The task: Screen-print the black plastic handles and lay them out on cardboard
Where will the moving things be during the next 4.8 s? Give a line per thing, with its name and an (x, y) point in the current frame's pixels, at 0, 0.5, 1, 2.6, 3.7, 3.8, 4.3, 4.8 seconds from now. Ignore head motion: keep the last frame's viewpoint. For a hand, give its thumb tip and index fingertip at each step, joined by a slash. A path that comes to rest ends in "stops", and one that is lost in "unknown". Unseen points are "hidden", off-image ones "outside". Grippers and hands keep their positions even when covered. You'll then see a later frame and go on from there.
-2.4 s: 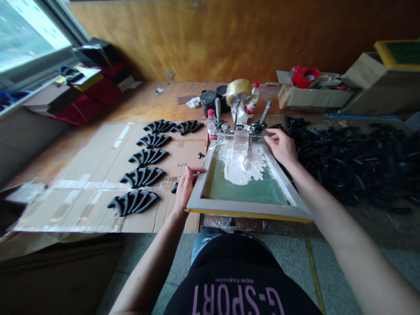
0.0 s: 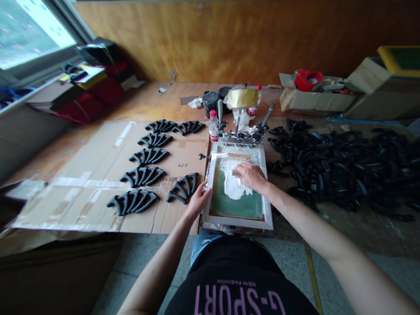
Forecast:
yellow-edged screen printing frame: (238, 186) (237, 186) (251, 160) (247, 134) stops
small ink-covered squeegee: (239, 171) (239, 192) (245, 126) stops
bunch of black plastic handles: (184, 188) (184, 188) (184, 188) (170, 180) (184, 140) stops
black plastic handle: (175, 197) (175, 197) (175, 197) (145, 183) hidden hidden hidden hidden
black plastic handle: hidden hidden (241, 187) (157, 196) hidden hidden hidden hidden
left hand: (211, 189)/(208, 182) (210, 188)/(208, 183) (192, 151)/(205, 152) (169, 195)/(178, 200) (177, 172)/(178, 172) (177, 178)/(178, 178) (184, 189)/(183, 194) unknown
right hand: (237, 175)/(236, 175) (240, 193)/(235, 192) (272, 142)/(271, 141) (171, 196)/(176, 188) (212, 166)/(210, 163) (251, 172)/(249, 169) (319, 186)/(321, 187) (307, 183)/(304, 186)

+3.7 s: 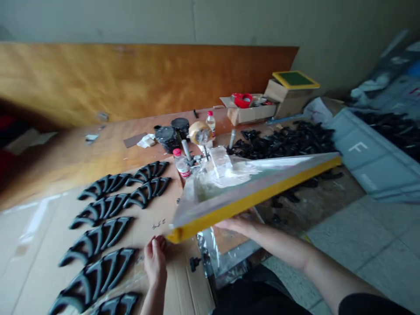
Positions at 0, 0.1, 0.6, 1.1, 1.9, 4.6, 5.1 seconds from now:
black plastic handle: hidden hidden hidden (283, 181) (233, 216) hidden (190, 250)
black plastic handle: hidden hidden hidden hidden hidden (252, 190) (241, 210)
left hand: (156, 239)/(157, 237) (160, 247)/(160, 246) (176, 258)/(176, 264) unknown
right hand: (201, 212)/(198, 209) (242, 198)/(238, 195) (291, 180)/(291, 179) (284, 183)/(282, 185) (242, 218)/(231, 213) (254, 198)/(249, 193) (248, 202)/(240, 202)

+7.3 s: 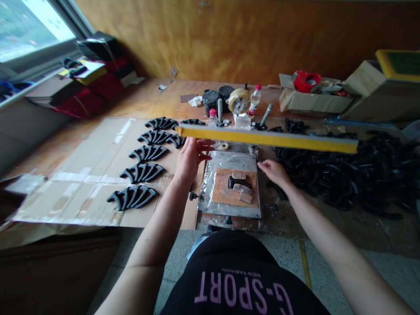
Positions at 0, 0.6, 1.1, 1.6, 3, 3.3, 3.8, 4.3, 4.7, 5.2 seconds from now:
yellow-edged screen printing frame: (259, 138) (259, 131) (259, 131) (242, 181) (247, 164) (260, 133) (260, 133) (260, 133) (260, 133) (240, 179)
black plastic handle: (239, 183) (186, 176) (187, 181) stops
black plastic handle: hidden hidden (241, 181) hidden hidden (237, 182) (202, 178) (178, 184) stops
black plastic handle: hidden hidden hidden hidden hidden hidden hidden (268, 180) (236, 182) hidden
left hand: (193, 131)/(206, 133) (193, 179)/(196, 188) (191, 168)/(189, 175) (199, 165)/(208, 165) (190, 147)/(205, 151) (204, 145)/(214, 147) (204, 183)/(202, 183) (184, 188)/(181, 190) (195, 131)/(205, 130) (201, 168)/(207, 166)
right hand: (260, 163)/(262, 168) (265, 184)/(264, 184) (247, 182)/(242, 177) unknown

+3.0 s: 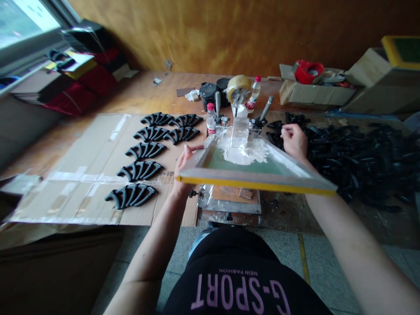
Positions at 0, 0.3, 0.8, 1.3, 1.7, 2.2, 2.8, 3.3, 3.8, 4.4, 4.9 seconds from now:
yellow-edged screen printing frame: (246, 162) (260, 129) (260, 129) (260, 129) (260, 129) (239, 178) (233, 179) (234, 179) (256, 144) (276, 125) (276, 125)
small ink-covered squeegee: (240, 132) (240, 132) (240, 132) (240, 132) (240, 132) (240, 132) (234, 182) (235, 183) (241, 118) stops
black plastic handle: hidden (236, 178) (201, 175) (176, 182) stops
black plastic handle: hidden hidden hidden (267, 177) (235, 179) hidden hidden hidden (238, 180) (176, 189) (169, 191)
left hand: (186, 144)/(202, 149) (201, 142)/(211, 144) (203, 181)/(201, 181) (183, 186)/(179, 188) (190, 127)/(202, 127) (199, 166)/(205, 163) (209, 183)/(207, 177) (209, 182)/(206, 177) (186, 132)/(202, 134) (182, 185)/(185, 192) (186, 163)/(190, 172)
right hand: (278, 130)/(277, 130) (245, 177)/(249, 178) (266, 181)/(258, 180) (264, 180)/(264, 175) (235, 180)/(240, 178) unknown

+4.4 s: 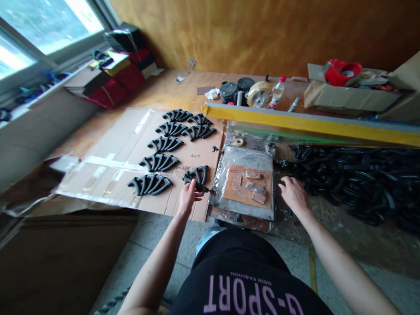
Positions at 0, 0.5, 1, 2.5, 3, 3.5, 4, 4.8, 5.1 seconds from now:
yellow-edged screen printing frame: (305, 127) (305, 127) (256, 181) (283, 145) (292, 133) stops
black plastic handle: (205, 174) (205, 174) (205, 174) (205, 174) (205, 174) (203, 170) (207, 157) (207, 144) (208, 141)
black plastic handle: (199, 176) (199, 176) (199, 176) (199, 176) (199, 176) (196, 174) (200, 160) (201, 145) (202, 143)
black plastic handle: (192, 178) (192, 178) (192, 178) (192, 178) (192, 178) (189, 178) (193, 163) (193, 146) (194, 145)
black plastic handle: (193, 184) (193, 185) (193, 185) (193, 185) (193, 185) (174, 181) (178, 163) (183, 145) (184, 146)
black plastic handle: hidden (255, 181) hidden (253, 182) (208, 186) (183, 193) (189, 176) (185, 154) (186, 155)
left hand: (197, 180)/(199, 187) (203, 159)/(205, 168) (218, 166)/(222, 165) (210, 126)/(225, 130) (215, 185)/(219, 193) (188, 188)/(193, 196) (194, 173)/(198, 179) (189, 156)/(190, 158) (188, 156)/(187, 156)
right hand: (278, 185)/(277, 183) (263, 183)/(256, 178) (286, 169)/(281, 164) (276, 163)/(278, 165) (217, 192)/(218, 192) (192, 184)/(196, 180) (197, 167)/(200, 166) (194, 152)/(199, 147) (194, 149)/(199, 145)

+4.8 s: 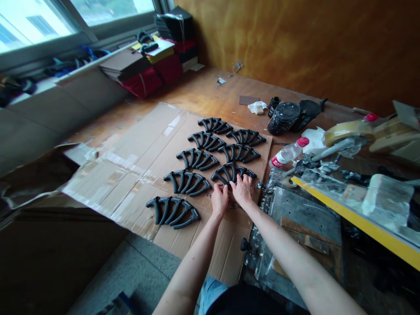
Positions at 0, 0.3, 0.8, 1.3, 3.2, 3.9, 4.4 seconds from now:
yellow-edged screen printing frame: (361, 214) (361, 214) (361, 214) (361, 214) (361, 214) (361, 214) (299, 235)
black plastic handle: hidden hidden hidden hidden (396, 272) (318, 263) hidden
left hand: (226, 186)/(224, 185) (225, 185)/(221, 181) (224, 185)/(219, 180) (225, 184)/(219, 179) (236, 232)/(230, 226) (318, 230)/(302, 211) (331, 278)/(312, 251)
right hand: (233, 182)/(238, 175) (233, 178)/(238, 172) (231, 185)/(234, 173) (246, 220)/(242, 208) (390, 285)/(389, 282) (326, 272)/(313, 254) unknown

